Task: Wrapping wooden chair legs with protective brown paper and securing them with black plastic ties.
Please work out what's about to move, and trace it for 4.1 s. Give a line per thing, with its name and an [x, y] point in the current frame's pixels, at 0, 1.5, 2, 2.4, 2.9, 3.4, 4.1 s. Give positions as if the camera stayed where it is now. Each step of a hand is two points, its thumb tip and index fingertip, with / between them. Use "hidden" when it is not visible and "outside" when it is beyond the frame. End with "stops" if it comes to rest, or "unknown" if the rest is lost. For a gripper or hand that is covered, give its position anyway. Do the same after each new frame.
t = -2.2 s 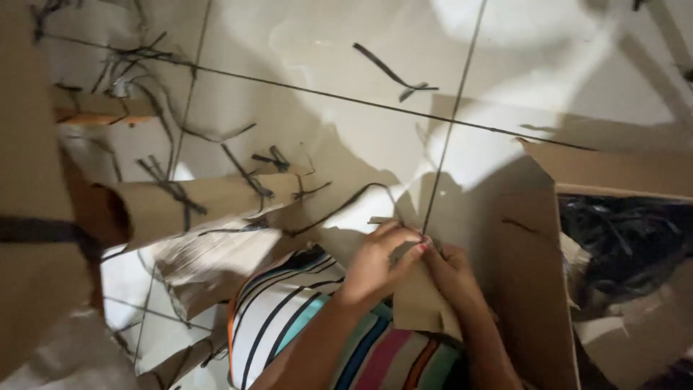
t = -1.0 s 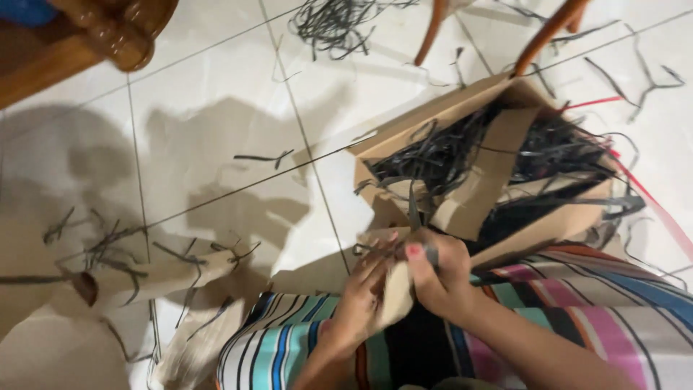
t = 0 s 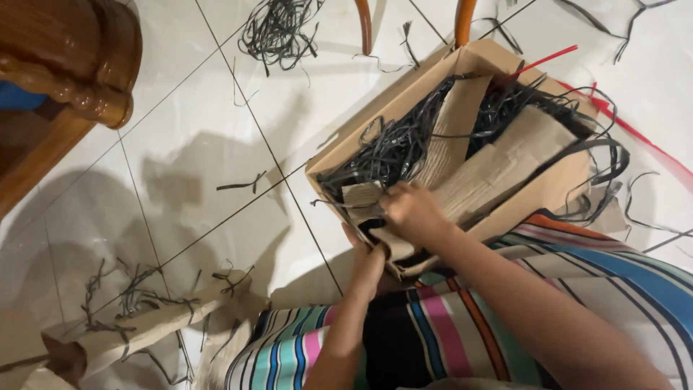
open cardboard box of packing scraps: [455, 163] [576, 148] [572, 136] [571, 149] [541, 135] [547, 125] [570, 169]
long wide brown paper strip: [493, 177] [593, 176] stops
left hand: [384, 250]/[341, 226] [460, 190]/[451, 188] [428, 193]/[434, 191] [417, 192]/[417, 183] [405, 176]/[408, 159] [417, 173]/[421, 152] [452, 200]/[468, 167]
right hand: [380, 212]/[385, 205] [444, 227]/[456, 218] [437, 182]/[451, 179] [446, 170]/[456, 166] [430, 165]/[441, 165] [437, 169]/[444, 168] [456, 171]/[456, 141]

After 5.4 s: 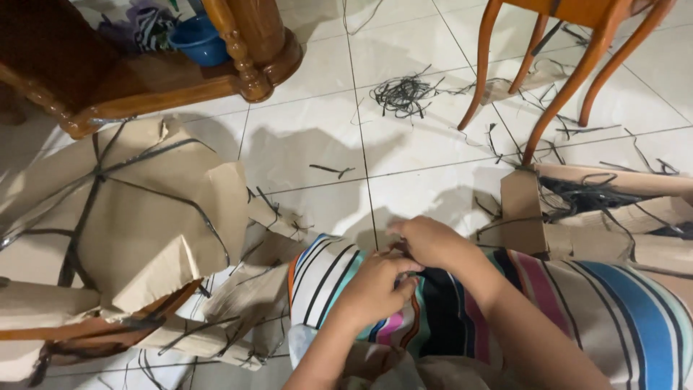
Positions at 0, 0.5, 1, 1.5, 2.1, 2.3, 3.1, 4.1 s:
left hand: [410, 284]/[420, 273] [410, 268]/[426, 251] [422, 246]/[434, 236] [434, 240]/[444, 233] [438, 231]/[446, 228] [440, 235]/[448, 229] [451, 263]/[457, 257] [378, 309]/[389, 293]
right hand: [408, 249]/[392, 237] [447, 253]/[447, 247] [474, 253]/[476, 255] [482, 221]/[490, 227] [484, 213]/[496, 216] [493, 208]/[502, 214] [459, 244]/[464, 235] [383, 262]/[388, 251]

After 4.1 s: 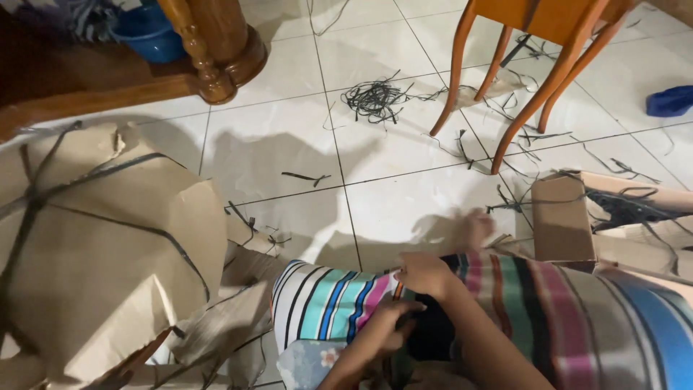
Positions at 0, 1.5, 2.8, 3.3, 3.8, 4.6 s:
wooden side table with curved legs: [547, 27] [547, 27] [547, 27] [547, 27] [547, 27] [507, 55]
left hand: [409, 326]/[422, 309] [345, 232]/[351, 225] [464, 231]/[475, 220] [472, 171]/[467, 153] [449, 186]/[445, 167] [452, 187]/[449, 172]
right hand: [401, 276]/[403, 265] [368, 237]/[368, 237] [472, 266]/[465, 263] [462, 246]/[455, 241] [461, 182]/[462, 176] [459, 138]/[462, 150]

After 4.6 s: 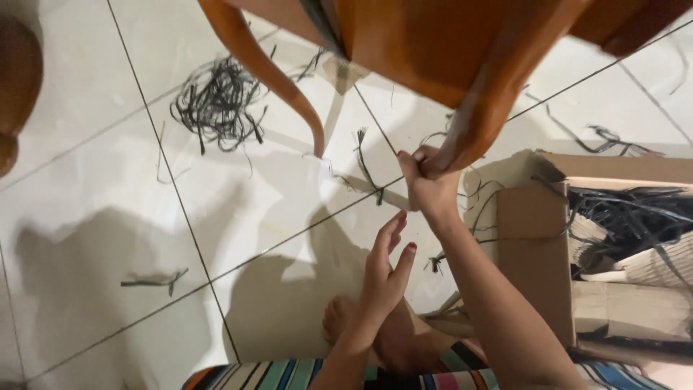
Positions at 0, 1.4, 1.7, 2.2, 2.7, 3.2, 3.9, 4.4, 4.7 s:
wooden side table with curved legs: [433, 49] [391, 31] [372, 62] [396, 92] [404, 89] [390, 70] [436, 93] [335, 181] [320, 194]
left hand: [414, 246]/[403, 215] [414, 264]/[367, 218] [381, 295]/[361, 252] [429, 267]/[391, 233] [434, 278]/[410, 263] [429, 278]/[413, 281] [378, 270]/[375, 273] [266, 297]/[273, 305] [252, 314]/[248, 312]
right hand: [401, 158]/[412, 180] [373, 202]/[384, 209] [358, 240]/[371, 269] [377, 271]/[386, 275] [388, 295]/[394, 292] [389, 311]/[391, 302] [382, 305]/[375, 292] [484, 312]/[515, 282] [435, 275]/[459, 251]

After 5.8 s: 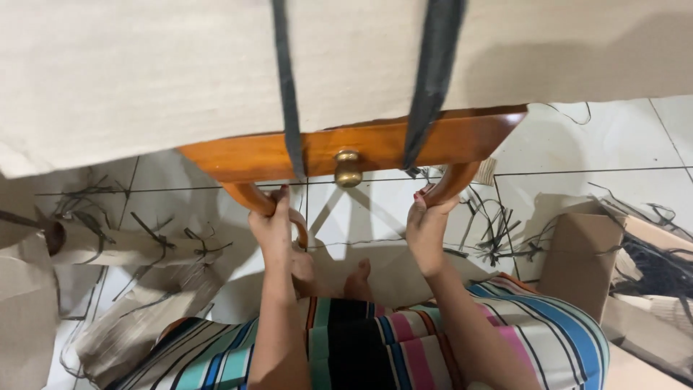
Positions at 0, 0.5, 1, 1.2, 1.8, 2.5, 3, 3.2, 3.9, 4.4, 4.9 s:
open cardboard box of packing scraps: [633, 292] [633, 292] [633, 292] [633, 292] [633, 292] [633, 292] [690, 287] [670, 293] [637, 253] [595, 222] [599, 244]
wooden side table with curved legs: [352, 119] [333, 127] [358, 128] [342, 127] [441, 167] stops
left hand: [285, 190]/[285, 201] [285, 197]/[286, 210] [298, 197]/[296, 203] [317, 220]/[285, 221] [481, 309]/[479, 294] [533, 299]/[544, 299] [532, 293]/[538, 290] [532, 294]/[537, 294] [511, 298]/[501, 291] [506, 308]/[506, 303] [476, 305]/[490, 296]
right hand: [418, 194]/[437, 186] [419, 202]/[432, 195] [420, 206]/[435, 196] [418, 221]/[432, 202] [499, 297]/[506, 281] [532, 290]/[554, 277] [539, 276]/[569, 266] [544, 277]/[564, 268] [546, 285]/[532, 279] [528, 276]/[515, 275] [520, 274]/[515, 281]

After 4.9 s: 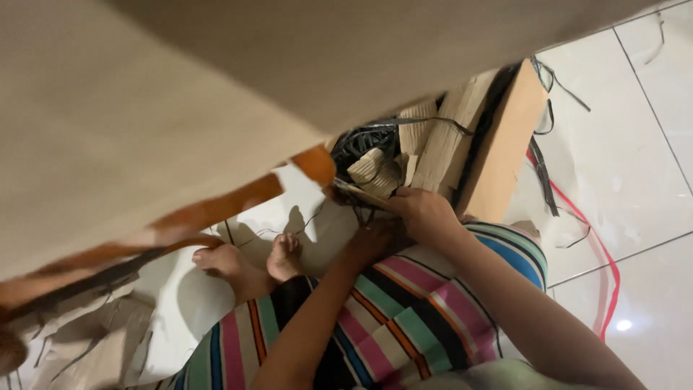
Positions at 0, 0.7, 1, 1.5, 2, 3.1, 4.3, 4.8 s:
open cardboard box of packing scraps: [439, 146] [437, 134] [444, 141] [431, 126] [434, 139] [434, 139] [413, 121] [441, 120]
short brown paper strip: [522, 230] [522, 230] [522, 230] [522, 230] [405, 231] [341, 231] [280, 175] [280, 175]
left hand: [392, 244]/[401, 229] [403, 229]/[397, 218] [418, 238]/[404, 219] [412, 237]/[409, 228] [387, 222]/[382, 220] [325, 225]/[326, 214] [334, 219]/[297, 197] [391, 226]/[392, 184]
right hand: [399, 204]/[398, 214] [399, 189]/[406, 196] [397, 192]/[402, 197] [444, 182]/[435, 184] [430, 212]/[423, 203] [372, 258]/[367, 233] [379, 217]/[379, 193] [403, 213]/[403, 209]

